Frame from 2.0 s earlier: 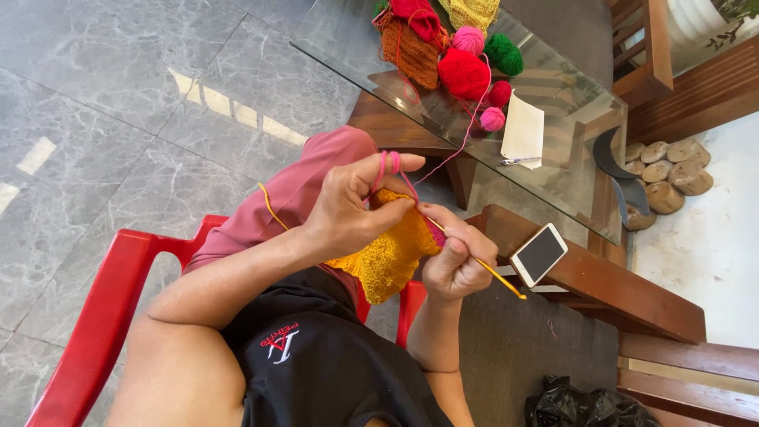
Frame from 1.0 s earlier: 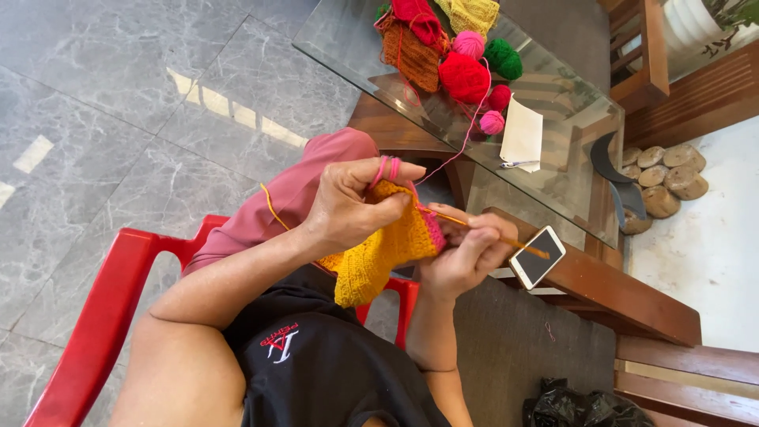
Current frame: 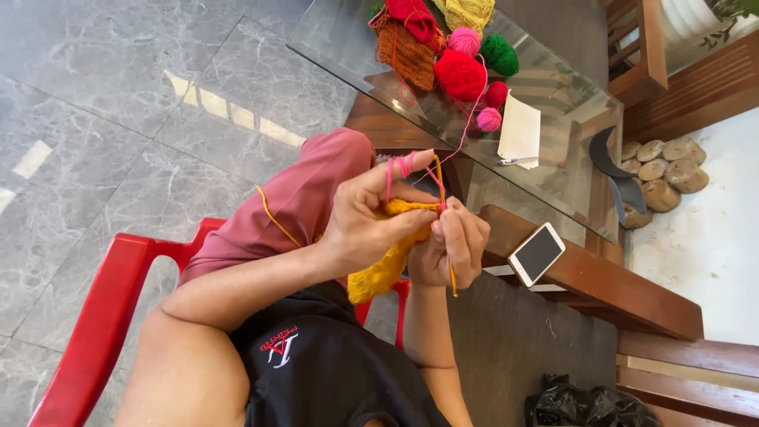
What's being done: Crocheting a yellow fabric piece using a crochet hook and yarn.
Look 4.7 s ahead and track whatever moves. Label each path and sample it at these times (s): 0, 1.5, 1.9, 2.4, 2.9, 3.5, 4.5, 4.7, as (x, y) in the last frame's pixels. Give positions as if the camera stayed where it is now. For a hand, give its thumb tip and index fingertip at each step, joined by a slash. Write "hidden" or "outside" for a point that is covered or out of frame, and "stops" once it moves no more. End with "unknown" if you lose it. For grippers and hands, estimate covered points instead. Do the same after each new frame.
yellow crocheted piece with pink edge: (387, 259) (385, 265) (381, 271) (379, 272) (381, 272) (380, 274) (378, 261) (375, 258)
gold crochet hook: (446, 223) (488, 236) (465, 243) (474, 242) (466, 244) (468, 247) (475, 243) (490, 255)
pink yarn strand: (401, 168) (378, 142) (400, 162) (394, 144) (395, 158) (368, 191) (404, 166) (402, 166)
left hand: (441, 220)/(436, 156) (397, 172)/(396, 123) (395, 187)/(437, 156) (409, 245)/(409, 117) (410, 193)/(420, 137) (379, 202)/(356, 218) (422, 227)/(431, 160) (423, 226)/(432, 164)
right hand: (438, 222)/(447, 216) (501, 235)/(482, 231) (483, 241)/(461, 238) (486, 242)/(468, 236) (486, 239)/(468, 235) (487, 244)/(470, 241) (487, 255)/(471, 235) (498, 264)/(483, 243)

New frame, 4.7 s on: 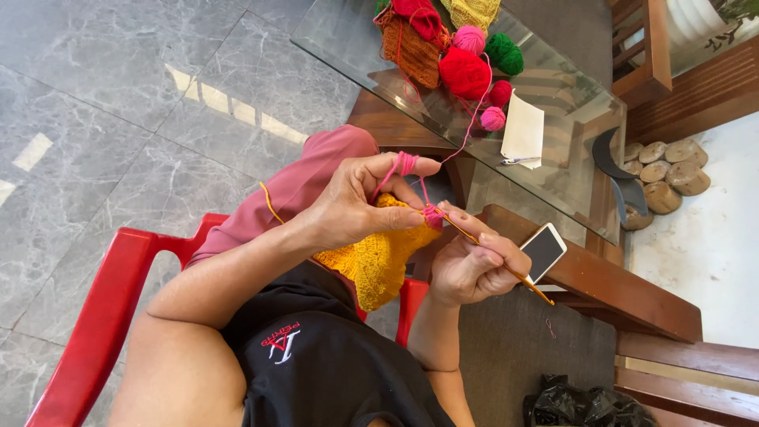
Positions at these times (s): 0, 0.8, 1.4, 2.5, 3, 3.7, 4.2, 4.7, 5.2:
gold crochet hook: (493, 255) (492, 267) (478, 236) (487, 242) (460, 235) (488, 258) (489, 235) (471, 227) (483, 229)
pink yarn strand: (407, 164) (404, 174) (406, 180) (418, 171) (409, 166) (392, 174) (401, 181) (394, 165) (407, 178)
left hand: (426, 225)/(437, 163) (420, 224)/(433, 180) (427, 232)/(439, 188) (433, 252)/(449, 160) (436, 224)/(438, 157) (403, 215)/(415, 187) (419, 223)/(425, 192) (411, 187)/(396, 181) (406, 251)/(442, 180)
right hand: (502, 264)/(487, 243) (499, 278)/(486, 258) (492, 240)/(479, 232) (508, 247)/(494, 235) (459, 242)/(459, 227) (501, 271)/(484, 250) (504, 242)/(489, 227) (499, 224)/(480, 223) (504, 230)/(486, 223)

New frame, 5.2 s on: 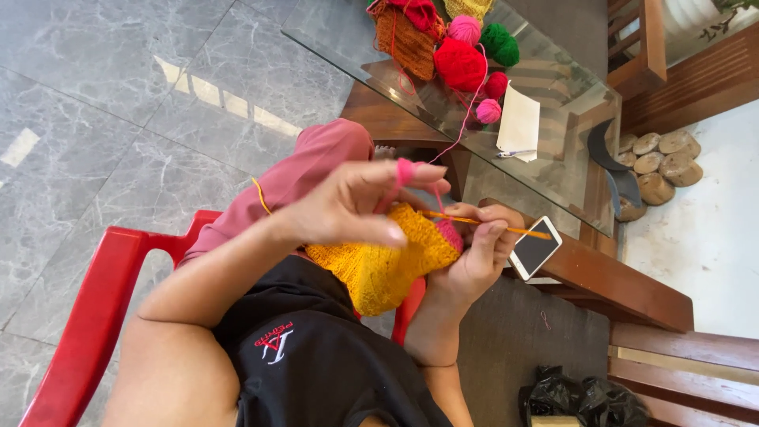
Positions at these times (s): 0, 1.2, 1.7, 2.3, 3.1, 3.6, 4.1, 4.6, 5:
yellow crocheted piece with pink edge: (382, 262) (381, 252) (382, 240) (382, 253) (382, 262) (384, 270) (382, 257) (371, 259) (389, 259)
gold crochet hook: (482, 224) (484, 238) (441, 224) (476, 252) (466, 225) (449, 221) (482, 235) (484, 222) (457, 221)
pink yarn strand: (406, 173) (403, 176) (396, 144) (384, 127) (390, 143) (404, 152) (398, 139) (402, 150) (399, 150)
left hand: (404, 247)/(440, 175) (402, 215)/(420, 200) (427, 190)/(427, 142) (421, 227)/(401, 103) (422, 213)/(416, 126) (439, 218)/(425, 120) (424, 229)/(422, 122) (420, 221)/(437, 140) (432, 213)/(425, 131)
right hand: (503, 225)/(485, 218) (494, 235)/(479, 231) (426, 218)/(435, 205) (482, 270)/(468, 245) (478, 228)/(462, 222) (439, 217)/(449, 213) (496, 247)/(481, 230) (513, 228)/(495, 220) (453, 224)/(451, 215)

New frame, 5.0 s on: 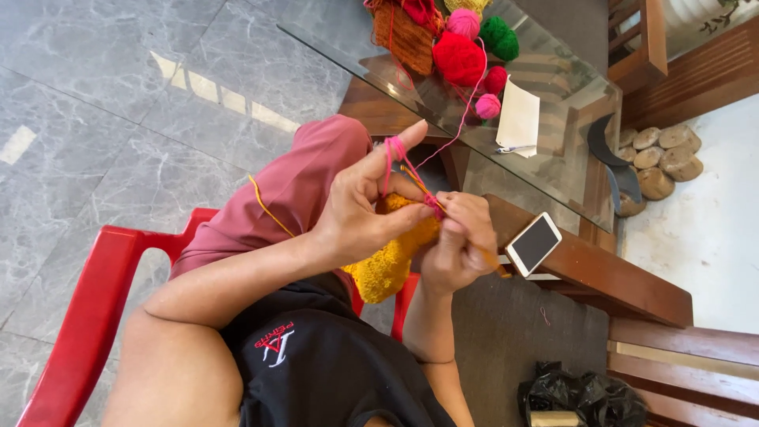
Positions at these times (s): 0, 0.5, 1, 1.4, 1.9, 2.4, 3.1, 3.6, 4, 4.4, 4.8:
yellow crocheted piece with pink edge: (385, 260) (385, 254) (383, 253) (374, 258) (361, 262) (361, 260) (364, 261) (367, 265) (363, 267) (369, 264) (381, 256)
gold crochet hook: (454, 221) (466, 241) (473, 255) (489, 258) (476, 266) (479, 265) (472, 267) (469, 273) (472, 272) (495, 258) (456, 204)
pink yarn strand: (395, 148) (392, 150) (388, 153) (392, 159) (401, 161) (403, 170) (403, 175) (407, 177) (410, 181) (409, 172) (401, 147)
left hand: (429, 212)/(421, 129) (422, 210)/(421, 131) (421, 206)/(419, 138) (417, 211)/(430, 149) (417, 229)/(437, 158) (407, 234)/(439, 177) (396, 243)/(436, 190) (400, 233)/(435, 187) (392, 231)/(436, 194) (410, 234)/(442, 178) (428, 218)/(434, 139)
right hand: (451, 223)/(448, 214) (470, 257)/(460, 231) (478, 265)/(471, 242) (503, 272)/(489, 250) (483, 279)/(476, 258) (485, 281)/(476, 259) (478, 280)/(466, 260) (467, 288)/(460, 264) (477, 291)/(466, 266) (511, 268)/(497, 254) (475, 207)/(457, 202)

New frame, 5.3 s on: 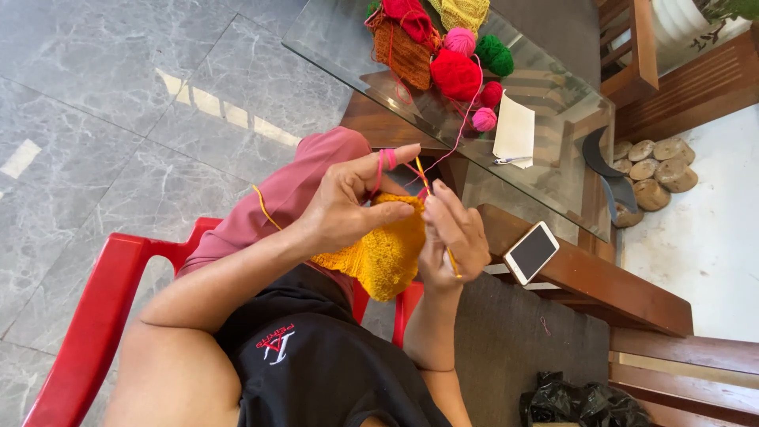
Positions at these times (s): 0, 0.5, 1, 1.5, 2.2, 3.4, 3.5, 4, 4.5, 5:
yellow crocheted piece with pink edge: (385, 248) (380, 253) (379, 251) (381, 247) (368, 243) (379, 262) (381, 259) (384, 261) (378, 255) (372, 250)
gold crochet hook: (438, 217) (464, 214) (476, 226) (442, 254) (459, 245) (469, 229) (467, 223) (445, 224) (477, 235) (485, 246)
left hand: (413, 213)/(417, 148) (407, 213)/(419, 155) (392, 216)/(414, 161) (397, 202)/(407, 155) (388, 197)/(410, 165) (368, 177)/(388, 194) (396, 198)/(432, 174) (421, 215)/(419, 138) (424, 217)/(417, 132) (415, 214)/(421, 150)
right hand: (426, 210)/(424, 205) (496, 219)/(477, 211) (496, 227)/(479, 223) (433, 251)/(429, 235) (466, 254)/(458, 234) (487, 223)/(476, 227) (492, 220)/(470, 219) (442, 222)/(447, 214) (496, 250)/(479, 233) (504, 256)/(489, 243)

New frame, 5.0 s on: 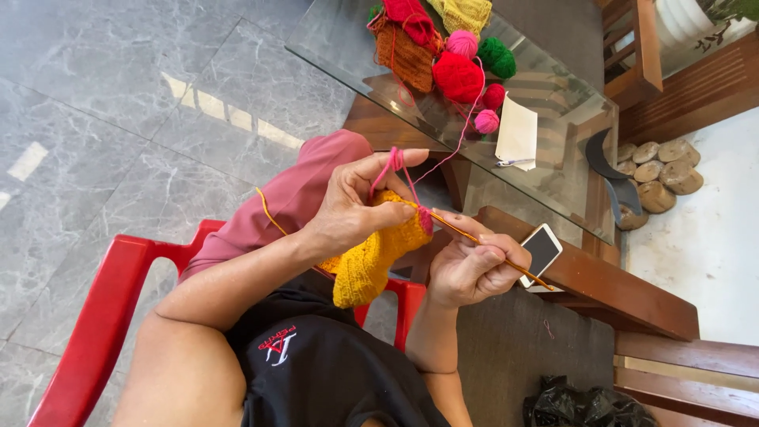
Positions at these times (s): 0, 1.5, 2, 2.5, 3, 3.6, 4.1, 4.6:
yellow crocheted piece with pink edge: (374, 253) (387, 259) (421, 280) (474, 341) (432, 288) (427, 300) (425, 288) (415, 280)
gold crochet hook: (486, 248) (464, 252) (577, 290) (640, 375) (533, 264) (532, 275) (510, 254) (512, 256)
pink yarn strand: (396, 160) (375, 123) (338, 155) (495, 158) (284, 172) (412, 227) (421, 183) (440, 192)
left hand: (416, 217)/(422, 153) (429, 221)/(376, 92) (319, 169)/(361, 136) unknown
right hand: (505, 258)/(491, 246) (467, 257)/(464, 242) (573, 294)/(572, 286) (658, 388)/(634, 378) (536, 264)/(516, 261) (549, 278)/(526, 270) (532, 256)/(510, 252) (523, 258)/(501, 249)

